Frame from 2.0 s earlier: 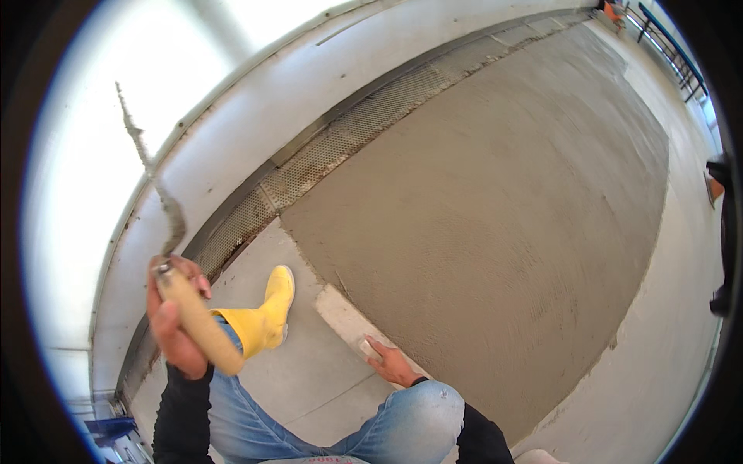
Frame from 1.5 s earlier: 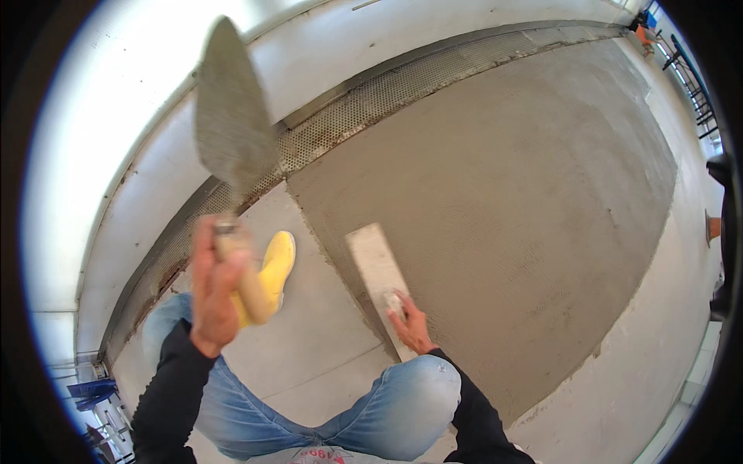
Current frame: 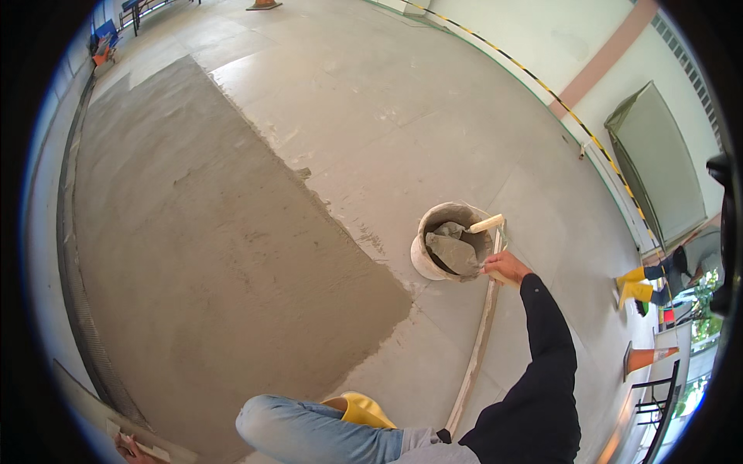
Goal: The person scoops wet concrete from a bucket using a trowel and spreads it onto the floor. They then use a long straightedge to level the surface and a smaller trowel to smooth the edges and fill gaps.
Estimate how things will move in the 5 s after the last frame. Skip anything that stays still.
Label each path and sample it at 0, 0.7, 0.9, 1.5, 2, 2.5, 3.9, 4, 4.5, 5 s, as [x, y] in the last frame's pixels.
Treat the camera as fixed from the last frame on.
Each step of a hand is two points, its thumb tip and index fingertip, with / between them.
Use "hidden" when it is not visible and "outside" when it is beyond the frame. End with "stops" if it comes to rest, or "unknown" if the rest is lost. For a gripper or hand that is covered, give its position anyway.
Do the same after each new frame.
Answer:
pointed steel trowel with wooden handle: [464, 259] [262, 423] [262, 422] [288, 441] [269, 453] [282, 437] [236, 412] [206, 400] [180, 395] [112, 406]
long rectangular hand float: [118, 427] [112, 414] [111, 404] [127, 387] [124, 389] [119, 393] [205, 414] [226, 425] [273, 401] [254, 429]
left hand: [129, 437]/[121, 432] [135, 431]/[130, 428] [134, 419]/[129, 415] [149, 404]/[145, 401] [145, 406]/[140, 401] [137, 407]/[133, 403] [210, 418]/[219, 413] [215, 421]/[231, 420] [195, 418]/[202, 408] [128, 414]/[131, 400]
right hand: [484, 270]/[488, 273] [294, 425]/[286, 416] [288, 438]/[286, 427] [294, 455]/[302, 450] outside [283, 449]/[287, 450] [234, 425]/[242, 417] [221, 423]/[226, 414] [274, 406]/[281, 402] [253, 440]/[260, 434]

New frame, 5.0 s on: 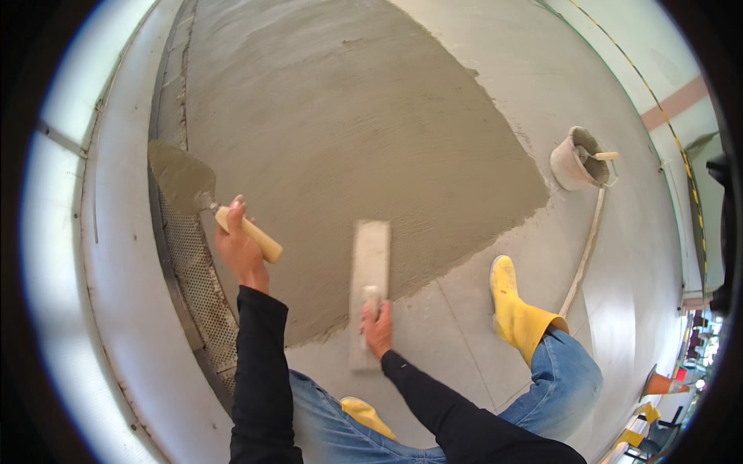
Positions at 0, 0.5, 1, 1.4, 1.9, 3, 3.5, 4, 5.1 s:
pointed steel trowel with wooden handle: [203, 197] [203, 196] [203, 193] [209, 189] [212, 184] [124, 260] [122, 351] [173, 381] [272, 434]
long rectangular hand float: [370, 293] [338, 291] [443, 263] [413, 261] [338, 288] [436, 171] [412, 272] [418, 210] [452, 123]
left hand: [235, 206]/[239, 200] [236, 204]/[241, 199] [238, 199]/[236, 196] [245, 199]/[238, 192] [250, 198]/[244, 193] [158, 256]/[157, 241] [138, 341]/[152, 332] [196, 360]/[172, 335] [233, 442]/[203, 412]
right hand: [365, 307]/[372, 304] [345, 310]/[350, 294] [447, 264]/[451, 267] [412, 261]/[415, 265] [330, 312]/[342, 302] [436, 166]/[439, 161] [441, 273]/[430, 267] [436, 212]/[429, 208] [457, 113]/[453, 120]

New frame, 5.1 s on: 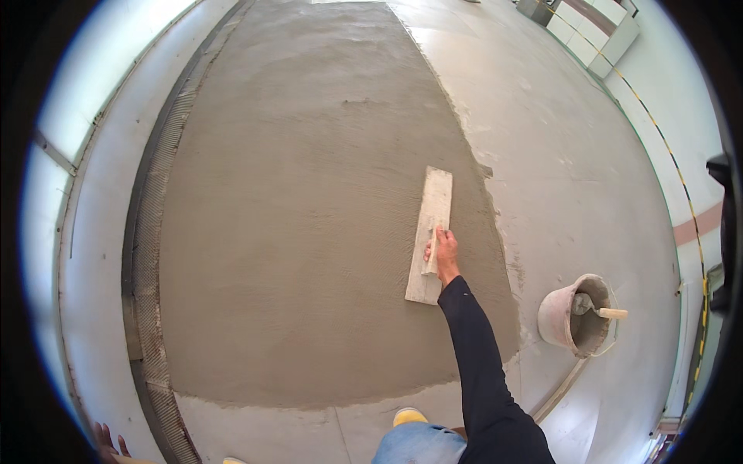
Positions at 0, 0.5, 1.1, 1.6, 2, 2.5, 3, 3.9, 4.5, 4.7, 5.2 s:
pointed steel trowel with wooden handle: [125, 459] hidden hidden [265, 402] hidden [673, 93] [560, 53] [549, 158] [563, 282] [573, 313] [560, 320]
long rectangular hand float: [431, 237] [401, 272] [468, 280] [336, 372] hidden outside [629, 431] [693, 288] [604, 314] [590, 339] [605, 359]
right hand: [440, 227]/[435, 233] [404, 275]/[402, 282] [479, 277]/[468, 280] [305, 427]/[310, 392] unknown

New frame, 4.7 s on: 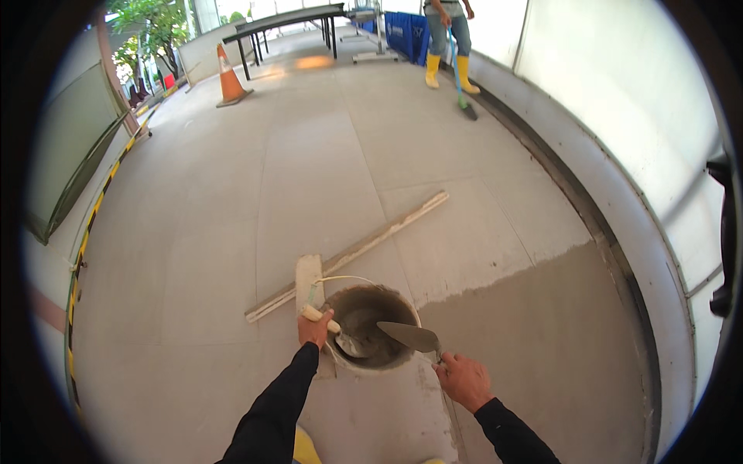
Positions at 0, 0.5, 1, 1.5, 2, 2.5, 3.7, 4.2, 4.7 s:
pointed steel trowel with wooden handle: [420, 343] [400, 341] [452, 399] [457, 437] [413, 389] [431, 389] [441, 426] [439, 447] outside
long rectangular hand float: [311, 311] [358, 284] [309, 270] [305, 270] [308, 266] [306, 262] [302, 259] stops
left hand: [332, 311]/[313, 312] [387, 320]/[360, 300] [317, 280]/[311, 277] [318, 275]/[312, 277] [321, 275]/[314, 278] [316, 274]/[310, 279] [315, 269]/[305, 276] stops
right hand: [439, 368]/[447, 362] [404, 350]/[411, 350] [448, 420]/[454, 415] [454, 445]/[451, 447] [407, 396]/[397, 400] [425, 394]/[417, 395] [424, 425]/[429, 429] [422, 446]/[425, 449] outside

